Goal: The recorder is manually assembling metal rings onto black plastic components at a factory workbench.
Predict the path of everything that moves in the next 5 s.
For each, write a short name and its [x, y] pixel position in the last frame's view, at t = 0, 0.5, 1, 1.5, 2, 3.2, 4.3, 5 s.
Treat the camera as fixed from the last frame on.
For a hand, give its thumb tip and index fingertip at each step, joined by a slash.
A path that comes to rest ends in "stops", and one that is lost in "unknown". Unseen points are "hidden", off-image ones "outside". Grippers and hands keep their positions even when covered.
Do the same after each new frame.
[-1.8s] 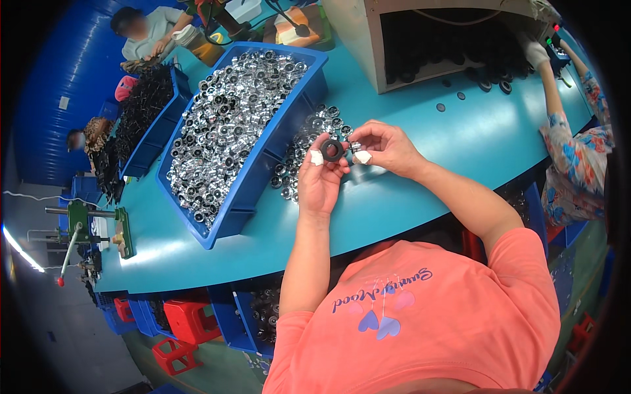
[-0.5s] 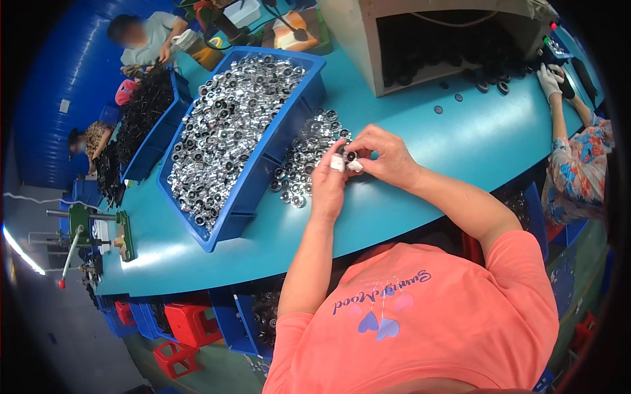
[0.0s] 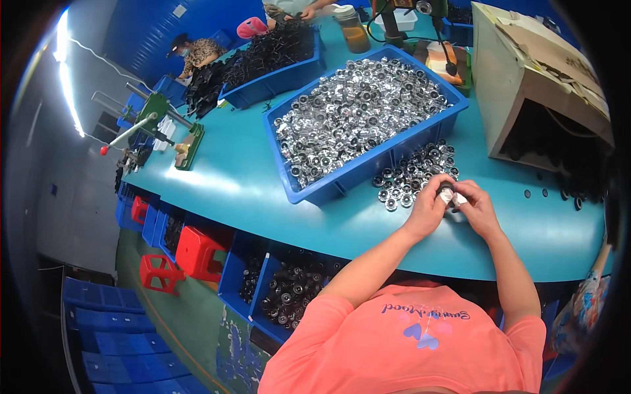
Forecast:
chrome wheel hub: [453, 197] [453, 196] [451, 197] [448, 192] [444, 186] [448, 190] hidden hidden
left hand: [448, 193]/[450, 183] [446, 192]/[451, 182] [448, 193]/[454, 183] [446, 189]/[452, 181] [451, 195]/[454, 174] [458, 202]/[453, 180] [429, 231]/[434, 218] [453, 202]/[452, 176]
right hand: [457, 203]/[451, 186] [458, 208]/[451, 189] [458, 206]/[453, 187] [454, 204]/[450, 187] [454, 198]/[447, 184] [460, 188]/[453, 185] [512, 109]/[512, 100] [461, 174]/[458, 169]

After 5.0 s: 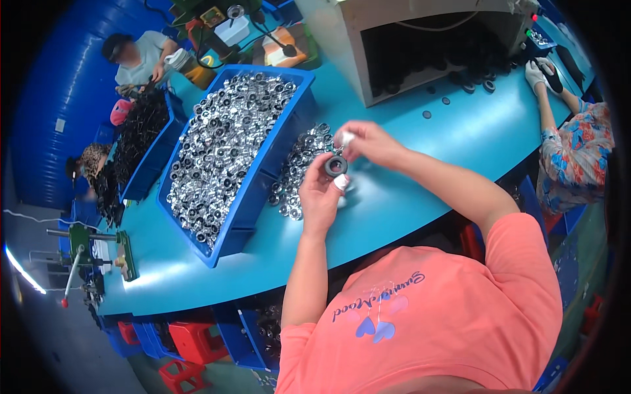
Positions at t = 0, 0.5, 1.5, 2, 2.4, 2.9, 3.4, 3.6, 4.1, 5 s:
black rubber tire: [336, 166] [331, 167] [325, 165] [332, 168] [326, 166] [320, 167] stops
chrome wheel hub: hidden hidden [336, 154] [336, 158] [334, 160] [330, 158] [329, 161] stops
left hand: [347, 178]/[332, 155] [342, 178]/[326, 155] [336, 174]/[318, 156] [344, 178]/[327, 156] [335, 176]/[323, 158] [328, 177]/[317, 160] stops
right hand: [341, 147]/[337, 143] [338, 150]/[333, 136] [335, 148]/[327, 150] [336, 159]/[329, 156] [337, 162]/[327, 155] [342, 160]/[325, 153] [340, 164]/[323, 156] [337, 164]/[323, 158] stops

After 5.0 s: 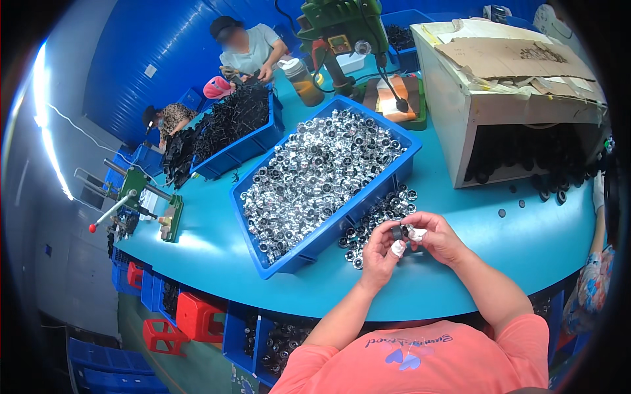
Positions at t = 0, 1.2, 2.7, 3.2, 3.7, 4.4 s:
black rubber tire: [396, 232] hidden [384, 228] [387, 227] [391, 227] [399, 227]

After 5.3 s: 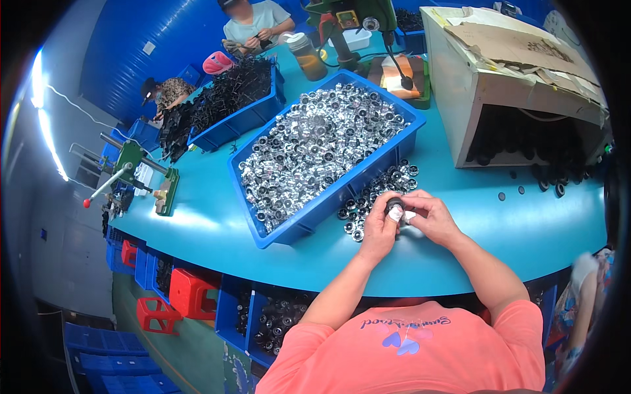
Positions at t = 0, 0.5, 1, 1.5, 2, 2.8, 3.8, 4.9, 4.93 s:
black rubber tire: [394, 206] [391, 207] [396, 207] [403, 204] [401, 205] [393, 206] [393, 208] [296, 297] [286, 301]
chrome wheel hub: [400, 214] [397, 214] [402, 213] [402, 209] [401, 205] hidden [393, 208] [296, 297] [286, 301]
left hand: [398, 209]/[399, 198] [392, 207]/[394, 197] [395, 210]/[398, 196] [406, 217]/[403, 190] [411, 218]/[403, 189] [399, 207]/[398, 195] [404, 219]/[394, 198] [310, 304]/[303, 286] [296, 310]/[290, 294]
right hand: [409, 219]/[398, 202] [406, 224]/[396, 204] [408, 219]/[400, 202] [413, 212]/[405, 197] [412, 200]/[402, 199] [408, 210]/[400, 199] [408, 202]/[400, 201] [466, 178]/[463, 171] [473, 169]/[471, 159]

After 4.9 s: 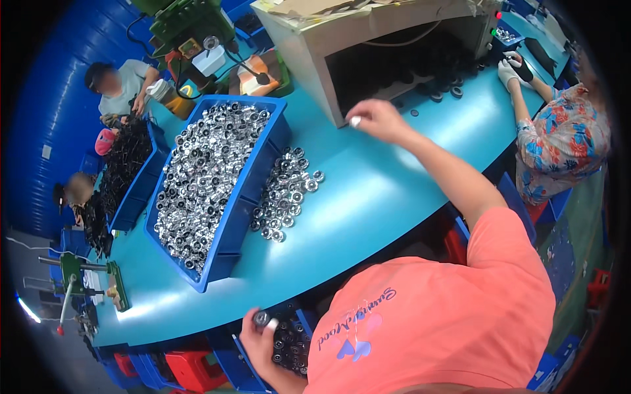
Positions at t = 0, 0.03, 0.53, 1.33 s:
left hand: [276, 318]/[261, 306] [271, 330]/[256, 319] [279, 317]/[267, 304] [270, 205]/[289, 189]
right hand: [348, 133]/[343, 128] [352, 122]/[347, 114] [344, 81]/[343, 69] [309, 196]/[296, 179]

